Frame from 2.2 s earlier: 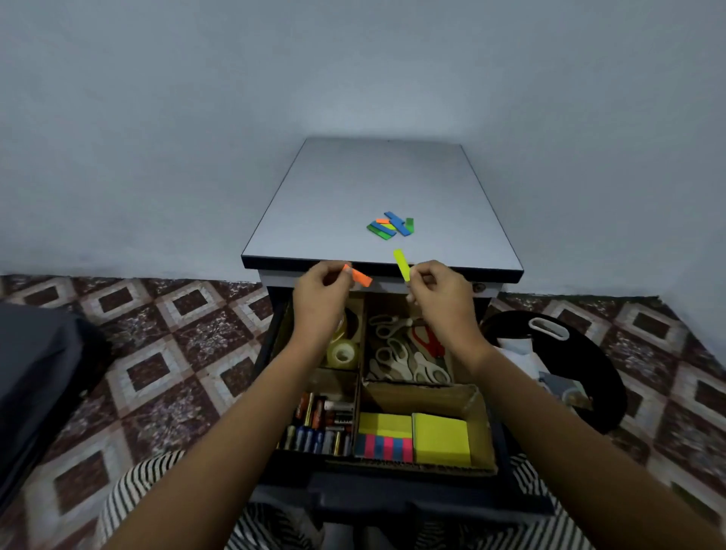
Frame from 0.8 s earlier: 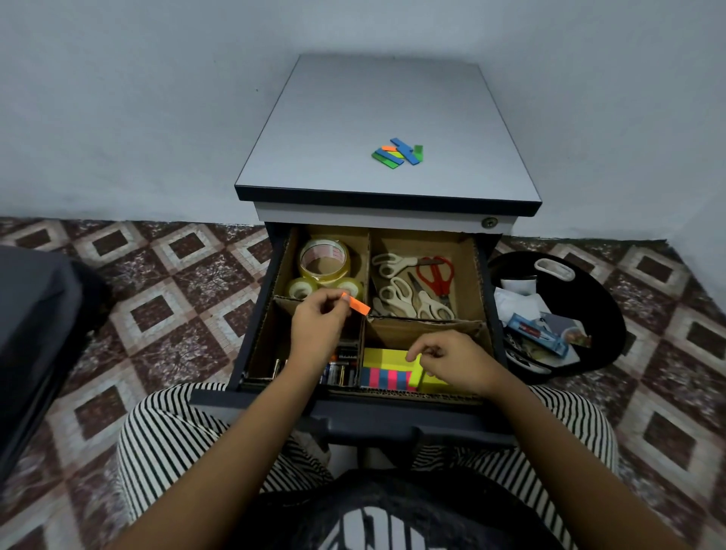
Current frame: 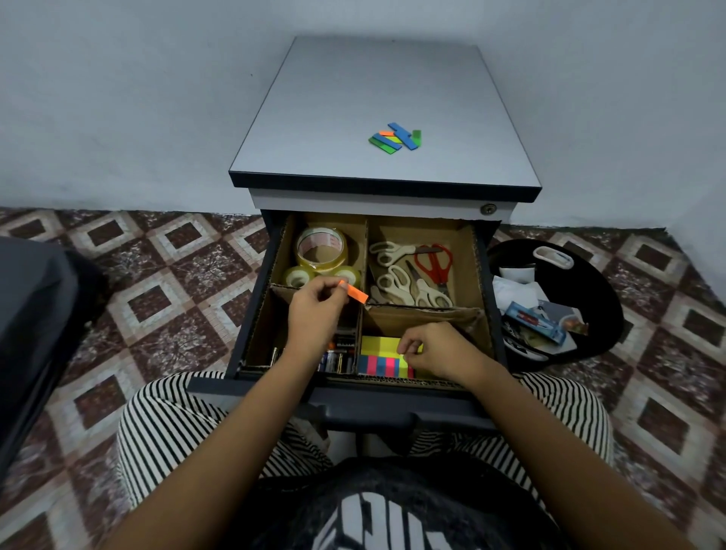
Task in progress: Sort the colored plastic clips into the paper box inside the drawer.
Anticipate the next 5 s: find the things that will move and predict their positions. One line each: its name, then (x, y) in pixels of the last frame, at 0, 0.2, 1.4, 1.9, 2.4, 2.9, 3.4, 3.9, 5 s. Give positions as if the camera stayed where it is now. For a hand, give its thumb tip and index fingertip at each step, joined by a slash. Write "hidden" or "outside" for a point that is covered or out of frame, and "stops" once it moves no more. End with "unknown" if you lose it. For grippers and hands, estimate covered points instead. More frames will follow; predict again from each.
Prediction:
orange plastic clip: (355, 293) (356, 293) (366, 292) (372, 296) (411, 364) stops
left hand: (345, 281)/(351, 280) (346, 280)/(352, 279) (350, 286)/(356, 278) (348, 278)/(360, 277) (306, 279)/(304, 263) (307, 280)/(307, 273) (308, 280)/(307, 272) (304, 280)/(303, 268) (343, 221)/(347, 201)
right hand: (406, 356)/(397, 352) (402, 359)/(396, 354) (393, 308)/(389, 308) (385, 302)/(382, 299) (417, 353)/(408, 353) (410, 355)/(399, 348) (404, 363)/(405, 352) (404, 363)/(402, 353) (421, 209)/(415, 211)

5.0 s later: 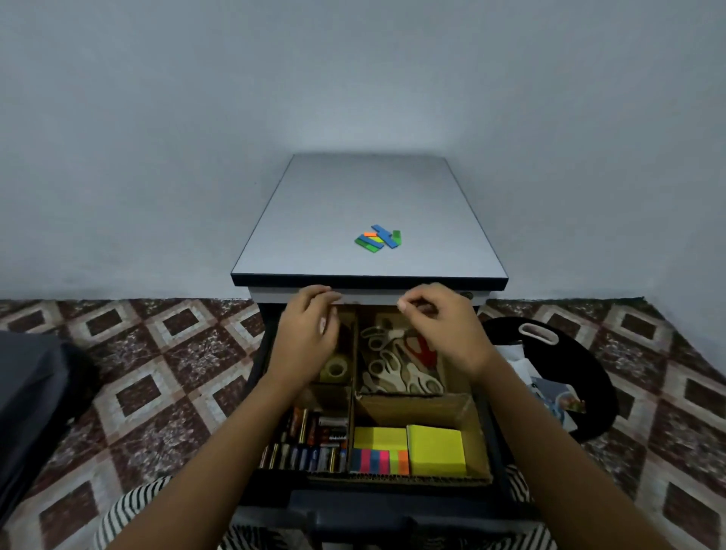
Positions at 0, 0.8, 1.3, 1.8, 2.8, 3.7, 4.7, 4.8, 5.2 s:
blue plastic clip: (370, 242) (370, 239) (372, 245) (377, 242) (377, 438) (358, 455) stops
green plastic clip: (365, 246) hidden hidden hidden (347, 378) (345, 378) (345, 378) (345, 378) (362, 385)
left hand: (333, 313)/(337, 294) (375, 254)/(372, 248) (374, 277)/(365, 267) (356, 272)/(358, 261) (336, 371)/(340, 365) (333, 371)/(338, 365) (333, 370)/(339, 366) (335, 371)/(341, 365) (349, 380)/(357, 373)
right hand: (401, 302)/(396, 303) (382, 238)/(380, 235) (382, 243)/(383, 241) (387, 246)/(387, 244) (382, 428)/(376, 421) (367, 437)/(362, 429) (358, 428)/(356, 429) (357, 414)/(352, 421) (374, 386)/(371, 369)

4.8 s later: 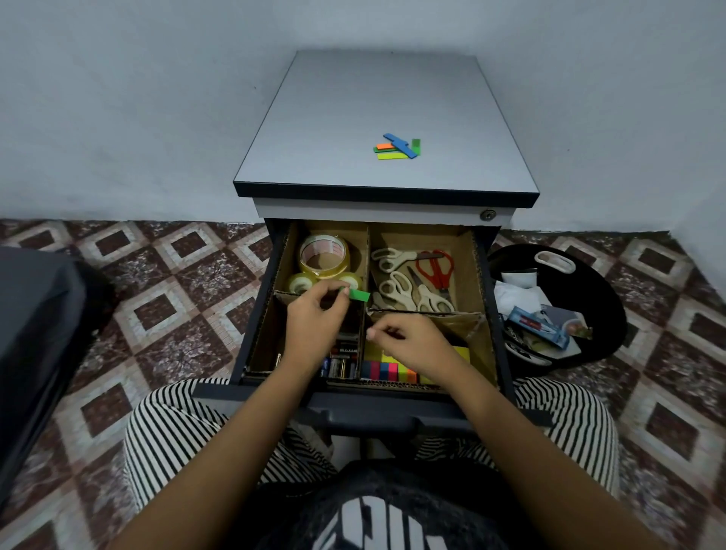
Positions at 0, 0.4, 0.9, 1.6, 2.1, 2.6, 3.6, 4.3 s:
green plastic clip: (357, 295) (375, 301) (379, 307) (385, 367) stops
left hand: (347, 288)/(352, 283) (361, 298)/(369, 290) (367, 302)/(376, 295) (297, 285)/(289, 267) (297, 283)/(294, 277) (296, 284)/(294, 278) (344, 220)/(350, 211) (380, 152)/(379, 146)
right hand: (368, 330)/(363, 337) (386, 305)/(383, 288) (385, 311)/(382, 303) (381, 365)/(375, 366) (384, 364)/(373, 352) (383, 366)/(381, 360) (396, 223)/(393, 216) (413, 146)/(418, 144)

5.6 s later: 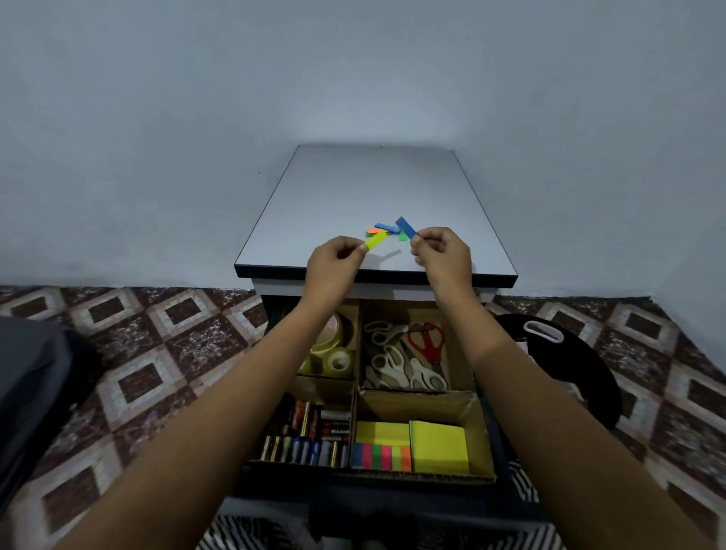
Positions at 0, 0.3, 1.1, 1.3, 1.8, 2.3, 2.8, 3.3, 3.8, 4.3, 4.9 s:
blue plastic clip: (406, 228) (398, 322) (396, 448) (396, 452) (387, 451) (387, 456) stops
yellow plastic clip: (375, 240) (353, 305) (351, 371) (350, 370) (350, 370) (350, 370) (358, 369) (385, 392) (399, 445) (398, 456) (397, 458)
left hand: (362, 242)/(366, 244) (341, 313)/(349, 324) (341, 379)/(348, 382) (341, 377)/(347, 380) (340, 376)/(346, 380) (341, 377)/(347, 380) (348, 378)/(353, 378) (370, 396)/(376, 394) (361, 385)/(369, 386) stops
right hand: (416, 237)/(416, 235) (415, 310)/(406, 305) (393, 430)/(390, 435) (395, 433)/(388, 439) (394, 438)/(384, 438) (393, 444)/(387, 445) (380, 418)/(383, 428) (393, 393)/(388, 390) (406, 432)/(404, 437) (409, 439)/(399, 445) (402, 441)/(395, 450)

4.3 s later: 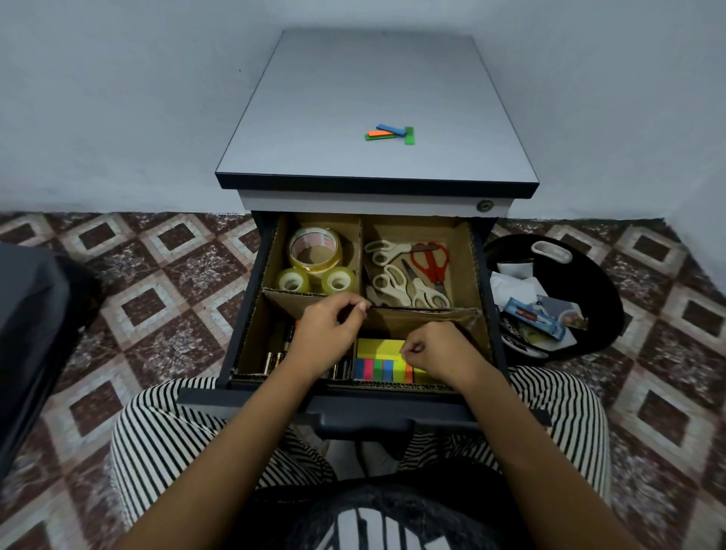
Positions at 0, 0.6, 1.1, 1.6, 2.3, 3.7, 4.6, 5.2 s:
green plastic clip: (410, 135) (410, 135) (410, 135) (410, 135) (425, 136) (415, 145) (411, 155) (422, 162)
orange plastic clip: (379, 133) (379, 133) (379, 133) (379, 133) (382, 135) (378, 125) (375, 127) (381, 160)
left hand: (361, 303)/(371, 305) (362, 303)/(370, 306) (357, 296)/(367, 298) (379, 155)/(382, 149) (371, 130)/(366, 129) (361, 131)/(364, 130) (361, 129)/(360, 127) (367, 159)/(372, 155)
right hand: (410, 353)/(400, 359) (403, 355)/(396, 363) (405, 291)/(398, 295) (417, 154)/(413, 146) (420, 140)/(426, 142) (440, 146)/(436, 146) (431, 147)/(427, 145) (444, 153)/(433, 148)

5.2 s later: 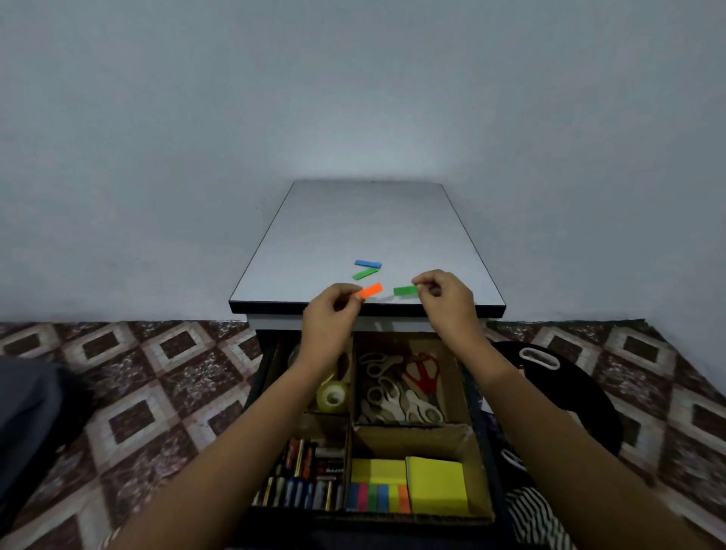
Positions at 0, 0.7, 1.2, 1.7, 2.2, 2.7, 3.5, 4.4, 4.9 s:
green plastic clip: (405, 290) (386, 451) (398, 497) (393, 492) (393, 492) (392, 496) stops
orange plastic clip: (370, 291) (365, 408) (363, 406) (364, 407) (363, 407) (362, 409) (361, 409) (362, 408) (384, 423)
left hand: (358, 291)/(362, 287) (356, 413)/(357, 420) (353, 412)/(354, 417) (353, 413)/(354, 417) (352, 413)/(353, 418) (351, 415)/(352, 418) (352, 414)/(353, 417) (352, 414)/(352, 418) (369, 425)/(376, 422)
right hand: (423, 283)/(414, 278) (390, 435)/(383, 439) (401, 470)/(389, 479) (393, 483)/(382, 472) (388, 488)/(389, 467) (388, 489)/(387, 471) (389, 489)/(392, 476) (396, 485)/(399, 479) (402, 424)/(399, 409)

